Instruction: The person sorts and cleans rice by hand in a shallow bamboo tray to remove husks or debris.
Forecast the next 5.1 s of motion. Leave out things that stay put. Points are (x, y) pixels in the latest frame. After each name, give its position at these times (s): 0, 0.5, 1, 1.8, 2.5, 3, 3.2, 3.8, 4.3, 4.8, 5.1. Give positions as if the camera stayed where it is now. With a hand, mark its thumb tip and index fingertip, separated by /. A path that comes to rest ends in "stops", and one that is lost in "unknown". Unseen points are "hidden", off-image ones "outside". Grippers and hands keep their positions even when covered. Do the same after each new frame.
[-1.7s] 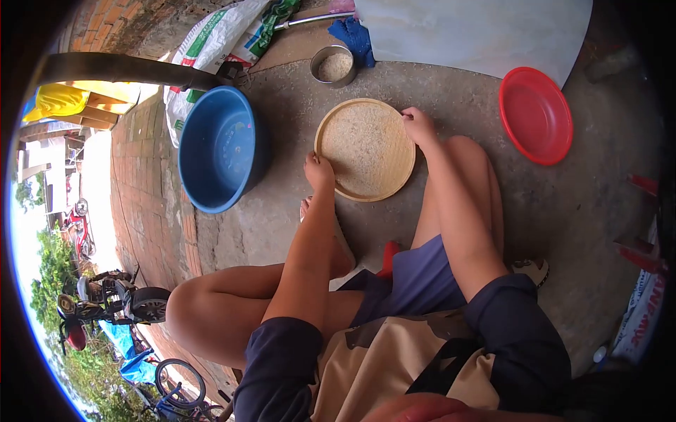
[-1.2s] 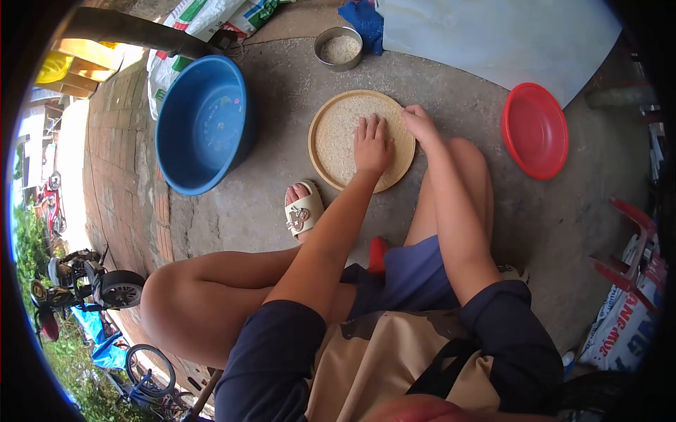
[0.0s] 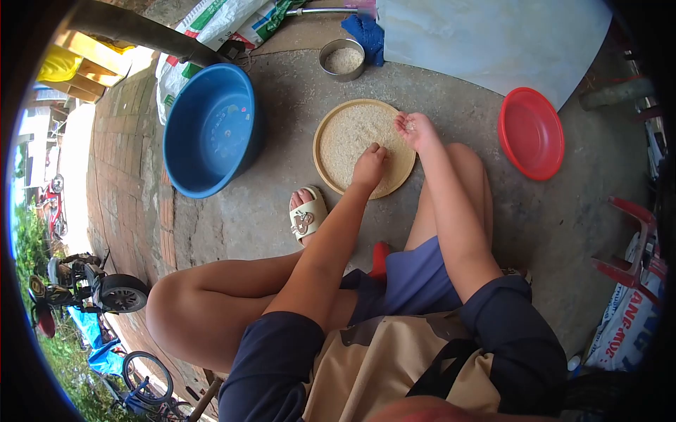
left hand: (386, 159)/(385, 151) (389, 116)/(386, 111) (388, 163)/(391, 158) (362, 146)/(354, 139) (403, 136)/(402, 129) (378, 160)/(376, 156) (372, 142)/(371, 141) (402, 119)/(400, 117) (399, 159)/(397, 140) (388, 156)/(389, 152) (370, 120)/(369, 118)

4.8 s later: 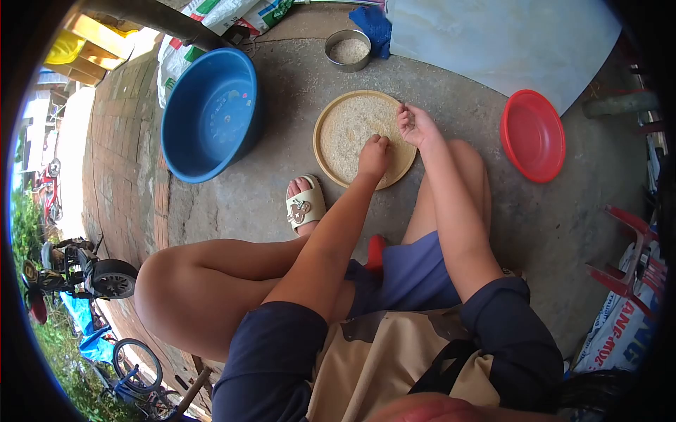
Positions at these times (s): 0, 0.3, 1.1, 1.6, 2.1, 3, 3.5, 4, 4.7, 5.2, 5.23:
left hand: (389, 148)/(390, 145) (373, 111)/(372, 109) (383, 152)/(380, 140) (373, 115)/(371, 115) (398, 112)/(398, 107) (384, 99)/(379, 88) (395, 154)/(395, 148) (415, 109)/(413, 104) (402, 129)/(391, 105) (399, 162)/(400, 156) (396, 163)/(397, 157)
right hand: (406, 104)/(400, 105) (408, 105)/(397, 106) (411, 105)/(410, 110) (407, 107)/(399, 108) (397, 107)/(390, 107) (404, 99)/(403, 104) (413, 94)/(421, 110) (414, 102)/(411, 102) (419, 94)/(430, 108) stops

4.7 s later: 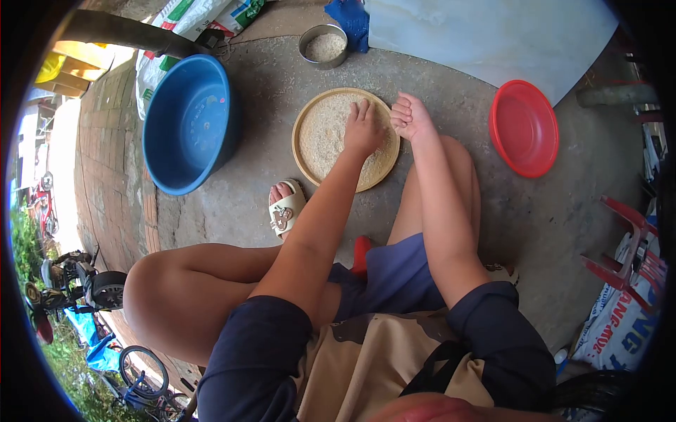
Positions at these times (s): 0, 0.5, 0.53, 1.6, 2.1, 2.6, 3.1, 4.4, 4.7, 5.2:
left hand: (383, 127)/(371, 103) (381, 163)/(382, 156) (377, 164)/(379, 158) (365, 149)/(359, 133) (357, 146)/(356, 143) (366, 153)/(360, 144) (371, 117)/(369, 113) (334, 13)/(345, 10) (342, 15)/(353, 7) (357, 17)/(368, 3)
right hand: (400, 91)/(411, 105) (399, 92)/(408, 106) (399, 92)/(407, 106) (378, 105)/(368, 113) (383, 102)/(371, 108) (380, 105)/(374, 113) (385, 113)/(374, 116) outside/(310, 38) (313, 10)/(340, 28) (341, 12)/(369, 37)

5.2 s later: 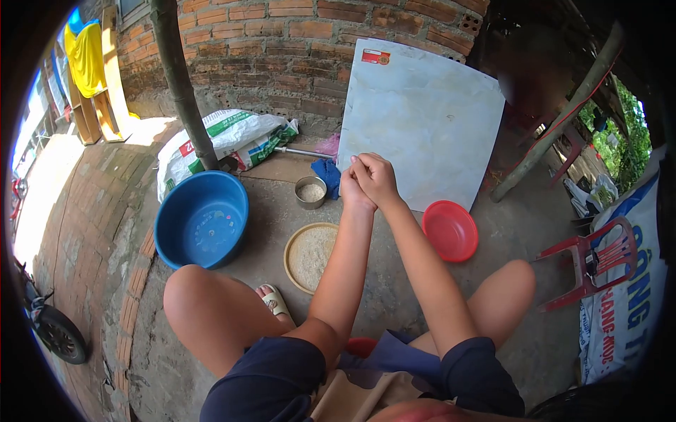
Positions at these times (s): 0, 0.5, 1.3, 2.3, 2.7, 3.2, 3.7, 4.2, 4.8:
left hand: (348, 166)/(355, 160) (337, 152)/(342, 168) (357, 145)/(373, 164) (343, 173)/(354, 166) (347, 177)/(359, 168) (361, 180)/(372, 175) (361, 197)/(361, 202) (306, 172)/(305, 175) (298, 198)/(303, 191)
right hand: (354, 160)/(360, 170) (370, 168)/(352, 165) (361, 181)/(359, 174) (367, 164)/(352, 163) (369, 164)/(350, 163) (365, 171)/(362, 169) (395, 174)/(378, 175) (375, 196)/(366, 194) (378, 218)/(373, 216)

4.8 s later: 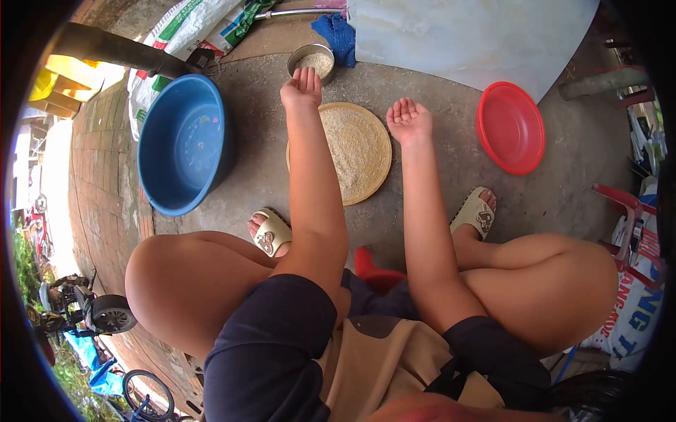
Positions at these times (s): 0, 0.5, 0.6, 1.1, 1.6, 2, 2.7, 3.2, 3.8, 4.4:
left hand: (290, 80)/(297, 67) (309, 135)/(321, 128) (311, 142)/(324, 135) (351, 140)/(366, 140) (329, 126)/(318, 116) (376, 151)/(377, 143) (382, 121)/(376, 115) (388, 162)/(387, 151) (387, 126)/(386, 119) (322, 120)/(318, 117)
right hand: (416, 103)/(408, 99) (361, 167)/(363, 158) (362, 163)/(361, 159) (370, 128)/(367, 121) (371, 151)/(375, 139) (391, 132)/(382, 134) (404, 131)/(392, 131) (409, 136)/(395, 139) (402, 130)/(388, 130) (397, 128)/(393, 138)

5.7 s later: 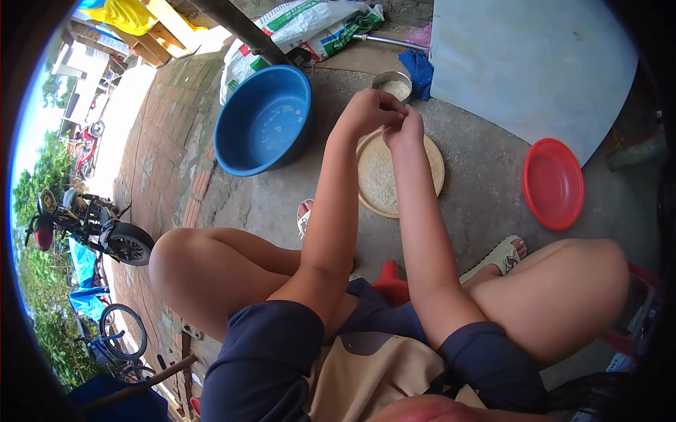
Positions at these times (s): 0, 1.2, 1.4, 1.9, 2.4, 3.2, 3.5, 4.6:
left hand: (399, 120)/(400, 114) (399, 69)/(417, 53) (406, 67)/(426, 49) (406, 102)/(417, 94) (382, 110)/(385, 113) (421, 157)/(422, 147) (435, 182)/(436, 173) (426, 163)/(426, 152)
right hand: (408, 106)/(394, 97) (386, 59)/(396, 25) (399, 62)/(424, 39) (417, 101)/(439, 98) (431, 170)/(445, 157) (448, 186)/(450, 176) (452, 185)/(452, 176) (448, 166)/(438, 159)

